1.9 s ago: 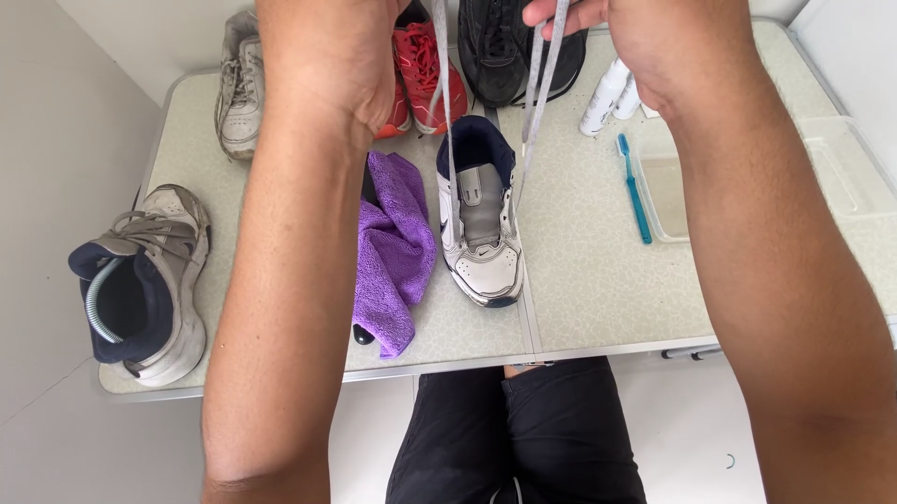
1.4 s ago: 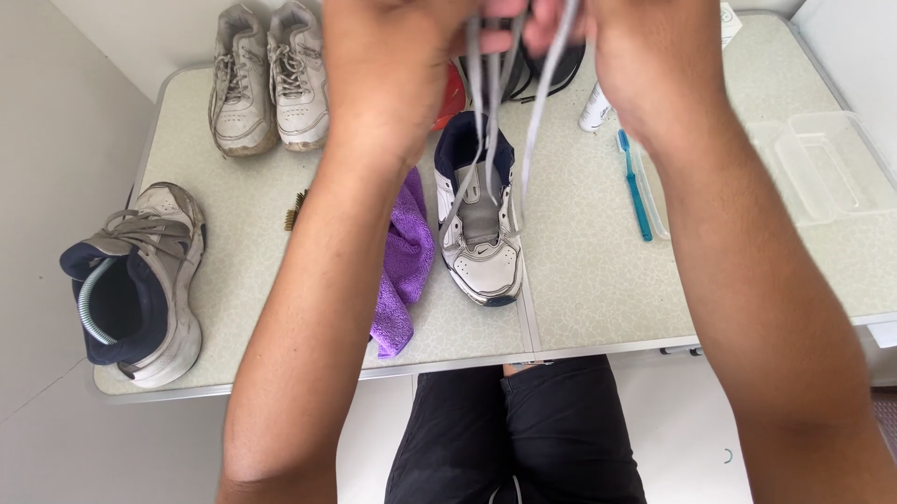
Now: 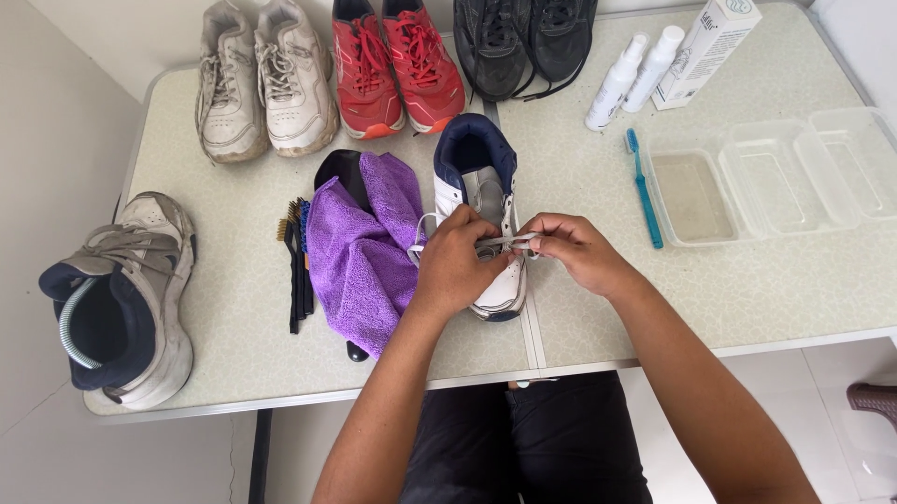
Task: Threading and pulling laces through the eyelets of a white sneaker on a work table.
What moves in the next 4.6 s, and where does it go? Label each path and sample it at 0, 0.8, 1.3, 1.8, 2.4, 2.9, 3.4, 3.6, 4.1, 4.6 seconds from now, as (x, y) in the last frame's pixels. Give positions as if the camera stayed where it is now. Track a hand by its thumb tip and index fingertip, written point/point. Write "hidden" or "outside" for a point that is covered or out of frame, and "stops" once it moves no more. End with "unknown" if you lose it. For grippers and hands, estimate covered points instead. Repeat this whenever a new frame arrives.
grey flat shoelace: (502, 242) (552, 127) (496, 107) (553, 145) (517, 212) (489, 238) (503, 248) (498, 250) (501, 250) (488, 249)
left hand: (509, 259)/(497, 238) (342, 18)/(390, 6) unknown
right hand: (527, 243)/(527, 250) outside/(617, 23) (608, 30)/(557, 4) outside (631, 148)/(614, 172) (578, 229)/(580, 236) (524, 180)/(523, 151) (516, 169)/(518, 161) (535, 189)/(520, 183) (503, 195)/(501, 200)

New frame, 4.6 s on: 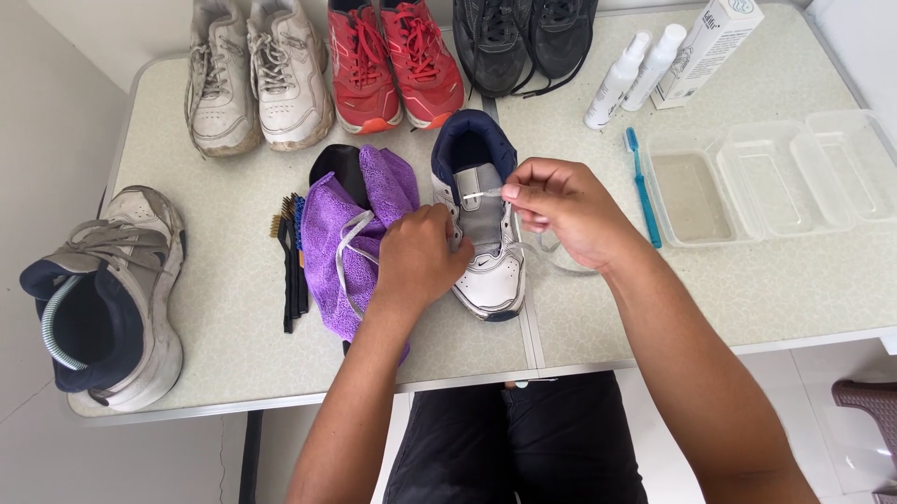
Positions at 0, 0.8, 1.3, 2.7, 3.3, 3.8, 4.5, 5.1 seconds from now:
grey flat shoelace: (491, 246) (464, 247) (462, 249) (453, 240) (432, 231) (448, 239) stops
left hand: (464, 243)/(449, 241) (446, 242)/(446, 242) (447, 243)/(447, 243) (447, 234)/(442, 218) (398, 215)/(401, 232) (446, 239)/(432, 241) (430, 214)/(422, 227) (439, 222)/(429, 231)
right hand: (506, 192)/(504, 197) (472, 232)/(465, 228) (468, 236)/(467, 234) (468, 239)/(463, 238) (467, 232)/(463, 242) (460, 223)/(462, 225) (470, 229)/(474, 236) (465, 224)/(473, 232)

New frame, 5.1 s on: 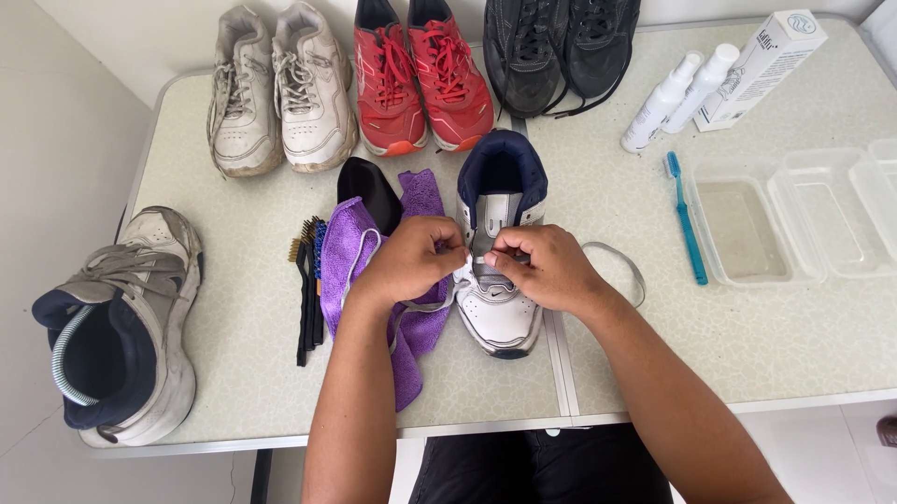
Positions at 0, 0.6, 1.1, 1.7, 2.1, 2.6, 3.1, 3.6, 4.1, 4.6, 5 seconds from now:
grey flat shoelace: (469, 272) (465, 267) (453, 256) (466, 275) (453, 259) (465, 275) (447, 257) (469, 272) (456, 264) (473, 267) (455, 261)
left hand: (466, 255)/(455, 264) (463, 255)/(456, 262) (423, 233)/(413, 245) (469, 262)/(460, 271) (421, 238)/(411, 253) (472, 260)/(460, 267) (419, 234)/(407, 249) (470, 262)/(460, 233) (451, 256)/(433, 267) (471, 264)/(461, 261) (442, 254)/(428, 262)

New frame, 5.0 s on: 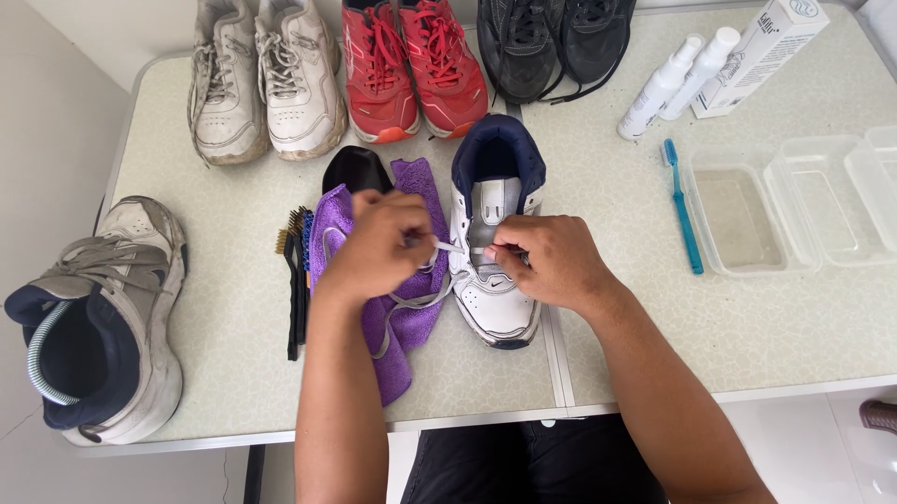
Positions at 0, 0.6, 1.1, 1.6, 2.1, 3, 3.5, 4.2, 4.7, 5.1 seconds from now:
grey flat shoelace: (448, 252) (461, 265) (430, 256) (459, 257) (464, 258) stops
left hand: (435, 245)/(421, 253) (461, 250)/(455, 259) (402, 218)/(394, 234) (457, 251)/(453, 230) (461, 255)/(456, 256) (459, 246)/(450, 247) (457, 246)/(449, 257) (455, 251)/(452, 255) (458, 250)/(460, 249) (467, 249)/(457, 258)
right hand: (496, 248)/(505, 258) (494, 247)/(505, 256) (490, 255)/(497, 260) (501, 266)/(510, 263) (513, 269)/(515, 270) (531, 249)/(519, 257) (511, 268)/(518, 268) (503, 270)/(514, 264) (482, 254)/(488, 251) (492, 246)/(499, 264)

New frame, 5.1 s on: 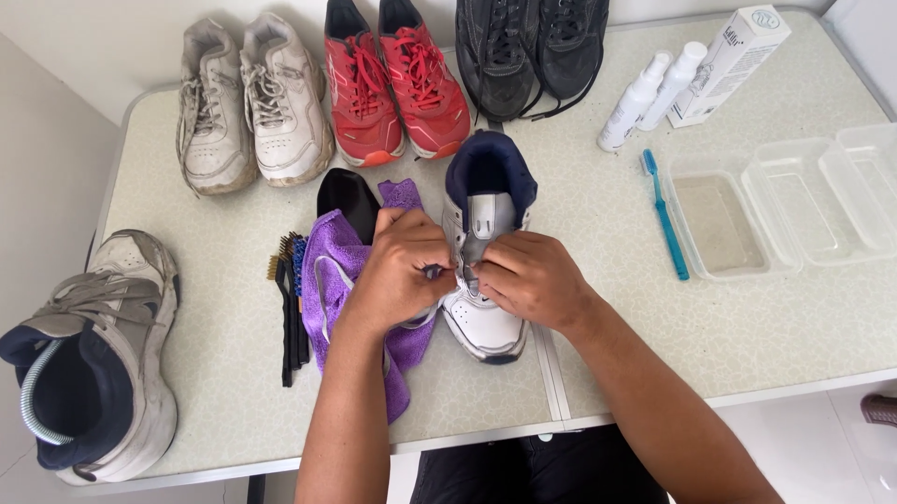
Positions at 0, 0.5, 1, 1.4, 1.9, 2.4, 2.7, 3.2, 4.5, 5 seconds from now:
grey flat shoelace: (455, 277) (453, 276) (453, 277) (453, 275) (453, 282) (453, 280) (451, 280) (451, 279) (426, 276) (399, 269)
left hand: (456, 269)/(446, 278) (455, 278)/(451, 273) (454, 280)/(451, 276) (453, 279)/(451, 277) (452, 284)/(443, 290) (454, 273)/(442, 281) (447, 272)/(442, 277) (447, 269)/(441, 280) (416, 264)/(412, 273) (331, 261)/(330, 261)
right hand: (480, 264)/(488, 281) (469, 274)/(471, 271) (478, 273)/(476, 268) (462, 267)/(469, 274) (463, 276)/(474, 289) (471, 276)/(466, 275) (469, 274)/(465, 271) (471, 270)/(476, 277) (477, 276)/(482, 272) (447, 294)/(446, 275)

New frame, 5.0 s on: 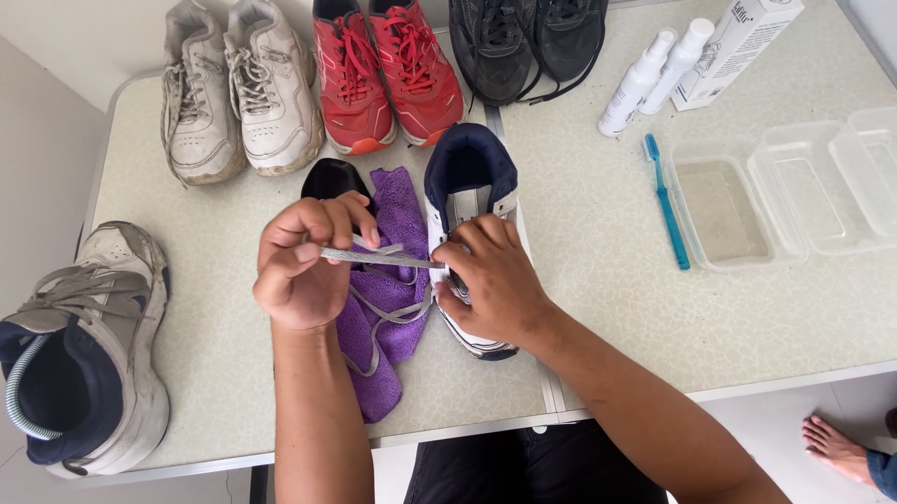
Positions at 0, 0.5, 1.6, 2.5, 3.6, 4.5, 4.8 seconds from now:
grey flat shoelace: (388, 262) (363, 276) (332, 292) (382, 271) (475, 276) (563, 204) (503, 194)
left hand: (314, 256)/(314, 255) (252, 225)/(230, 233) (452, 289)/(446, 288) (436, 305)/(428, 318) (452, 289)/(479, 269) (454, 287)/(453, 293) (376, 266)/(384, 277)
right hand: (440, 286)/(438, 267) (450, 266)/(441, 266) (462, 255)/(453, 257) (464, 258)/(455, 259) (495, 243)/(478, 248) outside/(762, 2) outside/(701, 33)

